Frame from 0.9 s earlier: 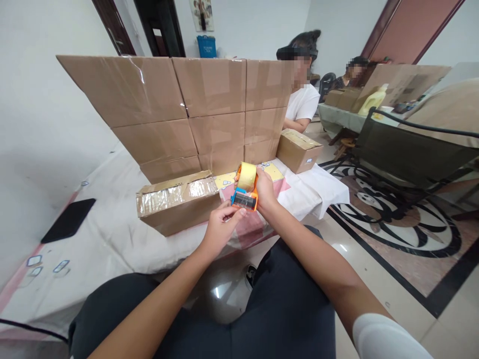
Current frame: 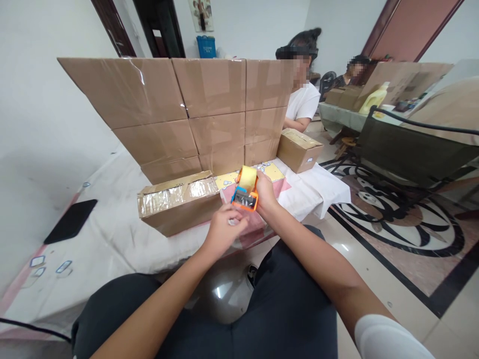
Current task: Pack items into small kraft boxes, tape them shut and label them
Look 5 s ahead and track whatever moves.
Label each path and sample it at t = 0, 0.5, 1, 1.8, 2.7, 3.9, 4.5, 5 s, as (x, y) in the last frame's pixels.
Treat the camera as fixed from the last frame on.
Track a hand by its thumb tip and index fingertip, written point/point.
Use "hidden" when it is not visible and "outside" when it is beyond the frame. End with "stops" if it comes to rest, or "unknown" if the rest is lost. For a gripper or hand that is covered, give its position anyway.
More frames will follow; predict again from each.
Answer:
orange and blue tape dispenser: (245, 189) (258, 179) (256, 186) stops
small white label sticker: hidden hidden hidden hidden hidden (270, 158) (270, 159) (226, 183)
strip of clear tape: (235, 219) (240, 219) (222, 210) (158, 185) hidden hidden hidden hidden
left hand: (252, 221)/(248, 229) (246, 212)/(247, 217) (226, 206)/(220, 191) (144, 191)/(141, 175) (185, 208)/(187, 204) (219, 254)/(217, 264) (220, 251)/(219, 259) (161, 191)/(154, 194)
right hand: (255, 166)/(246, 170) (266, 155)/(261, 164) (259, 168)/(264, 169) (171, 175)/(177, 180) (266, 154)/(266, 155) (271, 158)/(271, 158) (269, 157)/(270, 158) (226, 184)/(227, 188)

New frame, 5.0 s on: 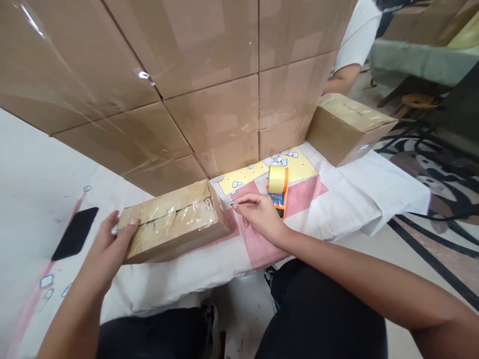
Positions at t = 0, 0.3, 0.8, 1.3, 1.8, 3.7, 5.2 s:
small taped kraft box: (176, 222) (176, 222) (176, 222) (176, 221) (175, 221) (399, 180) hidden
small white label sticker: (231, 204) (224, 210) (224, 208) (223, 209) (224, 211) hidden hidden
left hand: (144, 218)/(140, 215) (148, 218)/(146, 219) (147, 219)/(147, 217) (148, 218)/(147, 217) (147, 218)/(147, 218) (397, 96)/(364, 100) unknown
right hand: (231, 208)/(234, 209) (226, 210)/(225, 210) (227, 210)/(223, 208) (226, 211)/(223, 210) (226, 213)/(223, 212) (470, 253)/(466, 186) (21, 192)/(22, 191)

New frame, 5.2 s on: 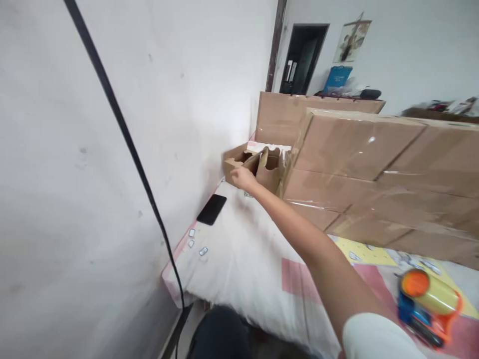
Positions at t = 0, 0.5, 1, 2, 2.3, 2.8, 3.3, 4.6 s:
small kraft box with flaps: (237, 165) (237, 166) (330, 300) outside (462, 354) (398, 312) (401, 307) outside
small green and white carton: hidden (251, 189) (251, 189) (251, 189) (251, 189) (251, 189) (249, 195) (308, 295)
right hand: (233, 181)/(231, 180) (241, 164)/(239, 160) (367, 257)/(365, 256) (416, 309)/(389, 280) (398, 286)/(379, 269) (372, 280)/(358, 259) (370, 281)/(356, 260) (371, 290)/(360, 272)

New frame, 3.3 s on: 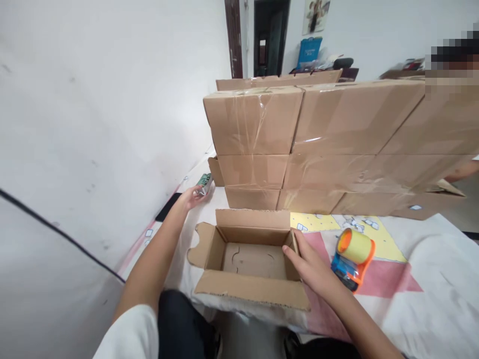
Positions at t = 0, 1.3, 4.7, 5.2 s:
orange and blue tape dispenser: (352, 258) (352, 258) (343, 249) (344, 247)
small green and white carton: (203, 185) (249, 267) hidden hidden
left hand: (207, 187)/(204, 183) (238, 266)/(249, 263) unknown
right hand: (284, 244)/(284, 228) (285, 252)/(283, 238) (377, 269)/(387, 253) unknown

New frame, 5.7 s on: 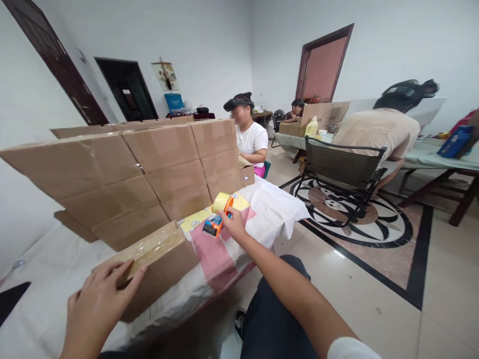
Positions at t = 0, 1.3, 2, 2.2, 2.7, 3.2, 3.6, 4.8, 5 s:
orange and blue tape dispenser: (219, 214) (229, 209) (228, 214) (228, 215) (227, 216) (223, 222) (223, 223) (240, 207) (242, 204)
strip of clear tape: hidden hidden hidden hidden hidden hidden hidden (245, 262) (232, 252)
left hand: (133, 270)/(136, 262) (229, 230)/(231, 231) (225, 241)/(216, 235) (226, 241)/(219, 239) (227, 241)/(227, 244) (225, 240)/(223, 248) (227, 240)/(223, 252) (247, 258)/(244, 268) (231, 247)/(233, 247)
right hand: (220, 211)/(222, 218) (236, 197)/(232, 207) unknown

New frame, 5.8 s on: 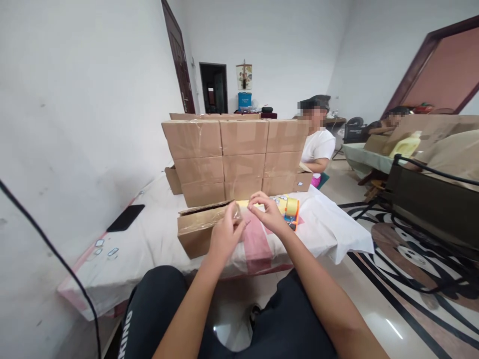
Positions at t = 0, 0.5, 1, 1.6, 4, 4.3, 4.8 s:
small kraft box with flaps: (202, 229) (213, 227) (212, 228) (216, 230) (308, 183) stops
small kraft box with flaps: (174, 179) (174, 179) (174, 179) (174, 179) (155, 176) (153, 212) (218, 208)
strip of clear tape: (244, 210) (208, 211) (210, 213) hidden hidden hidden hidden
left hand: (241, 217)/(234, 202) (213, 233)/(204, 205) (208, 234)/(216, 218) (208, 236)/(217, 225) unknown
right hand: (247, 205)/(248, 209) (208, 204)/(212, 208) (212, 207)/(219, 205) (236, 251)/(235, 216) (153, 176)/(155, 175) (189, 189)/(184, 189) (249, 199)/(252, 191)

